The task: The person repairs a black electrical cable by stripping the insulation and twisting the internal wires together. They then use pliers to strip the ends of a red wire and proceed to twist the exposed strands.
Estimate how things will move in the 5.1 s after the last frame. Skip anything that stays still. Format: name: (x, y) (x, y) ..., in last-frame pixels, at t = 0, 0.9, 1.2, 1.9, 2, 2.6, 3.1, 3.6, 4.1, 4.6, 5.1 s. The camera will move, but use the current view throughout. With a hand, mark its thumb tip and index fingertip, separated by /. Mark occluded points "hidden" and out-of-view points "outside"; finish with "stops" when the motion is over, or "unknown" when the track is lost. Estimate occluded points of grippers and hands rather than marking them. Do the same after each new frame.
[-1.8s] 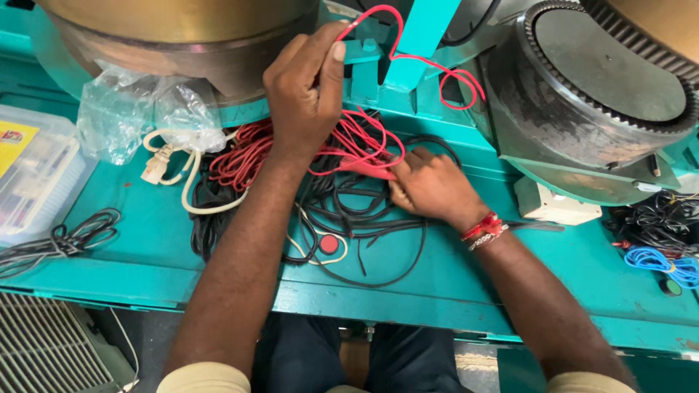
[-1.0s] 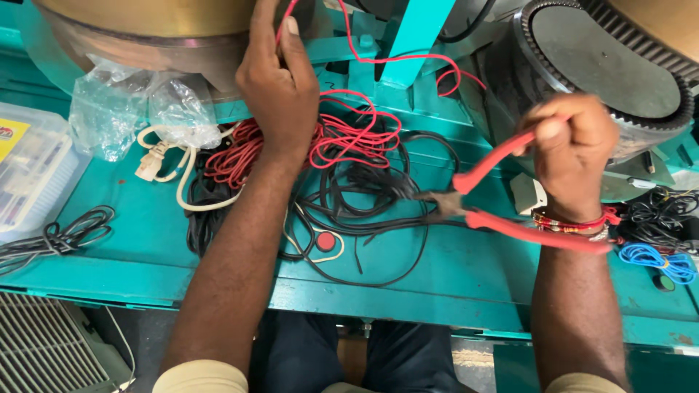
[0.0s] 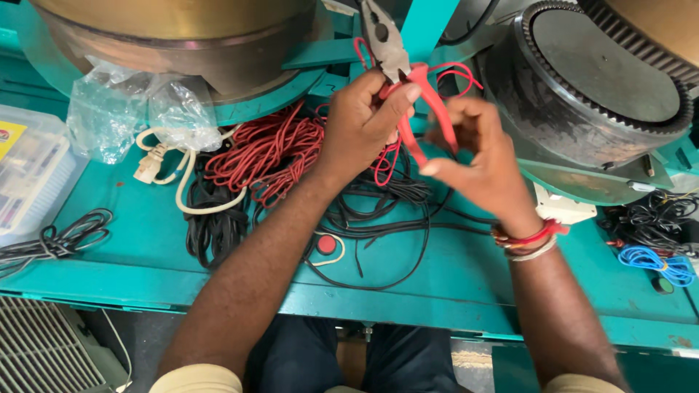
red-handled pliers: (404, 85) (410, 123) (380, 147) (405, 125) (404, 125) (415, 120) (418, 115) (412, 120) (406, 122) (425, 136) (524, 111)
long red wire: (384, 158) (356, 149) (376, 133) (374, 150) (373, 154) (374, 157) (379, 156) (387, 171) (386, 173) (353, 146) (368, 145)
left hand: (414, 90)/(404, 103) (376, 64)/(377, 38) (362, 62)/(374, 37) (379, 67)/(380, 60) (386, 73)/(388, 66) (396, 84)/(395, 79) (397, 90)/(396, 89) (431, 128)/(414, 107) (426, 122)/(416, 113) (338, 56)/(347, 58) (351, 73)/(360, 59)
right hand: (427, 160)/(447, 116) (411, 180)/(411, 160) (388, 205)/(382, 176) (413, 181)/(399, 130) (407, 179)/(397, 139) (418, 175)/(405, 130) (408, 162)/(412, 119) (402, 157)/(409, 128) (396, 154)/(403, 138) (430, 172)/(387, 152) (473, 138)/(469, 122)

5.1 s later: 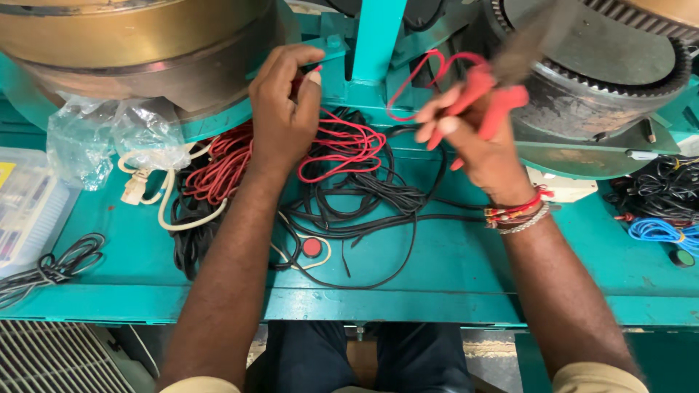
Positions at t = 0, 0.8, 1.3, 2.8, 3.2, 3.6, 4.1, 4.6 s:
red-handled pliers: (494, 87) (378, 161) (506, 74) (539, 80) (534, 82) (487, 89) (380, 158) (442, 96)
long red wire: (341, 144) (354, 131) (376, 130) (375, 129) (372, 126) (363, 132) (305, 152) (341, 164)
left hand: (311, 74)/(318, 59) (307, 68)/(306, 52) (353, 156)/(355, 128) (348, 156)/(347, 143) (354, 149)/(348, 142) (341, 133)/(339, 125) (263, 83)/(260, 71) (322, 115)/(319, 103)
right hand: (446, 123)/(441, 106) (370, 175)/(370, 149) (443, 111)/(447, 95) (502, 118)/(475, 107) (495, 121)/(467, 112) (449, 126)/(434, 111) (383, 181)/(385, 163) (452, 134)/(407, 113)

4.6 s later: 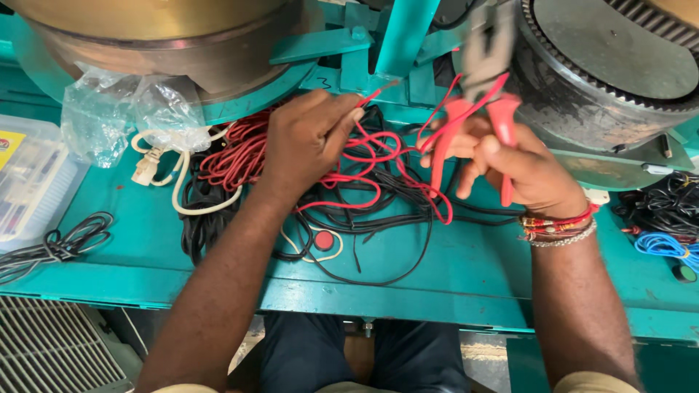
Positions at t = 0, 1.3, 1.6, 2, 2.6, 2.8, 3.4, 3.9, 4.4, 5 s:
red-handled pliers: (482, 107) (384, 131) (385, 134) (384, 136) (399, 136) (392, 148) (384, 138) (463, 97) (460, 103) (440, 123)
long red wire: (371, 164) (377, 198) (379, 197) (377, 204) (376, 205) (374, 211) (374, 207) (371, 199) stops
left hand: (359, 113)/(358, 101) (372, 120)/(372, 108) (371, 121)/(371, 113) (370, 128)/(370, 122) (385, 139)/(380, 119) (404, 163)/(393, 132) (394, 149)/(386, 120) (374, 127)/(377, 139) (381, 135)/(380, 133) (383, 141)/(382, 137)
right hand: (489, 145)/(442, 120) (385, 165)/(380, 125) (385, 170)/(380, 128) (379, 173)/(379, 125) (398, 158)/(398, 125) (395, 161)/(397, 129) (395, 164)/(389, 137) (442, 127)/(439, 117) (472, 114)/(429, 126) (459, 131)/(428, 130)

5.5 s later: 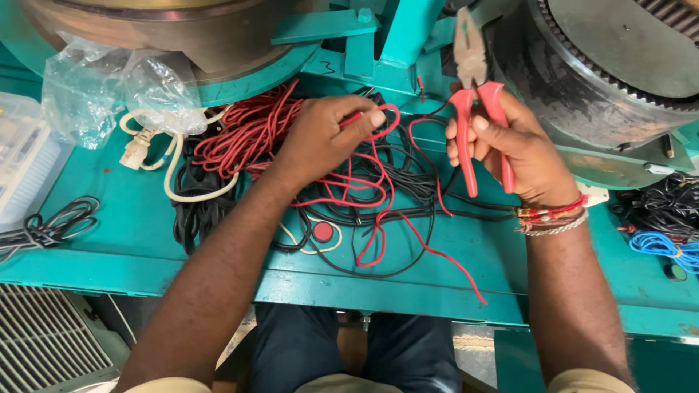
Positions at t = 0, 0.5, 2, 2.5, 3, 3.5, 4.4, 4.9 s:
red-handled pliers: (477, 98) (488, 146) (455, 188) stops
long red wire: (369, 186) (368, 164) (356, 140) (366, 166) (430, 158) (447, 154) (426, 152) (419, 155)
left hand: (381, 119)/(376, 112) (352, 99)/(352, 87) (291, 58)/(289, 37) (261, 50)/(251, 46) (358, 113)/(365, 103) (384, 39)/(383, 49) (374, 74)/(395, 75) (374, 67)/(389, 66)
right hand: (479, 118)/(459, 101) (473, 178)/(482, 132) (358, 50)/outside (351, 79)/(337, 51) (508, 12)/(494, 13) outside outside outside

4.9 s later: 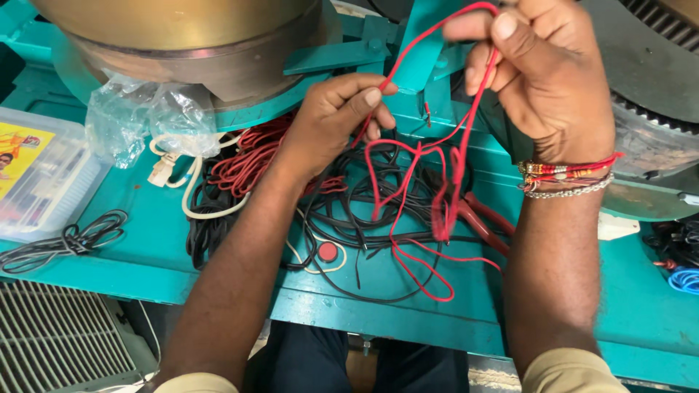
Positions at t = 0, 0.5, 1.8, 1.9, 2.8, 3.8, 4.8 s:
long red wire: (421, 175) (406, 173) (407, 183) (404, 178) (403, 178) (401, 179) (383, 169)
left hand: (378, 93)/(395, 91) (368, 88)/(388, 88) (404, 113)/(430, 108) (400, 107)/(425, 98) (364, 71)/(366, 55) (391, 95)/(390, 80) (317, 49)/(328, 39)
right hand: (506, 14)/(476, 13) (501, 23)/(449, 2) (479, 10)/(434, 5) (472, 10)/(426, 7) (394, 86)/(374, 74) (416, 84)/(406, 86) (405, 94)/(385, 79)

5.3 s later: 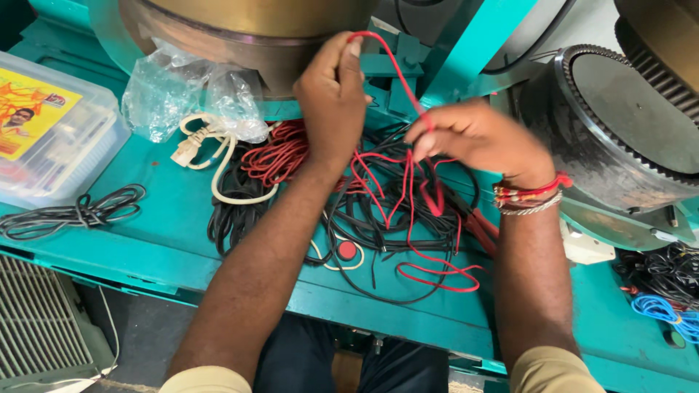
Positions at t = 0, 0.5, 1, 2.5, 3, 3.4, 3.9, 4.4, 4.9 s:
long red wire: (410, 175) (433, 160) (430, 162) (428, 180) (429, 183) (424, 187) stops
left hand: (354, 44)/(363, 37) (363, 46)/(369, 40) (365, 52)/(370, 43) (423, 111)/(423, 96) (426, 99)/(421, 84) (437, 103)/(437, 90) (418, 93)/(438, 96) (425, 113)/(440, 118) (416, 100)/(429, 102)
right hand: (430, 137)/(416, 133) (495, 61)/(477, 74) (496, 59)/(477, 71) (442, 94)/(445, 93) (454, 94)/(439, 97) (464, 92)/(454, 94) (458, 87)/(451, 76) (492, 52)/(482, 56) (458, 66)/(443, 73)

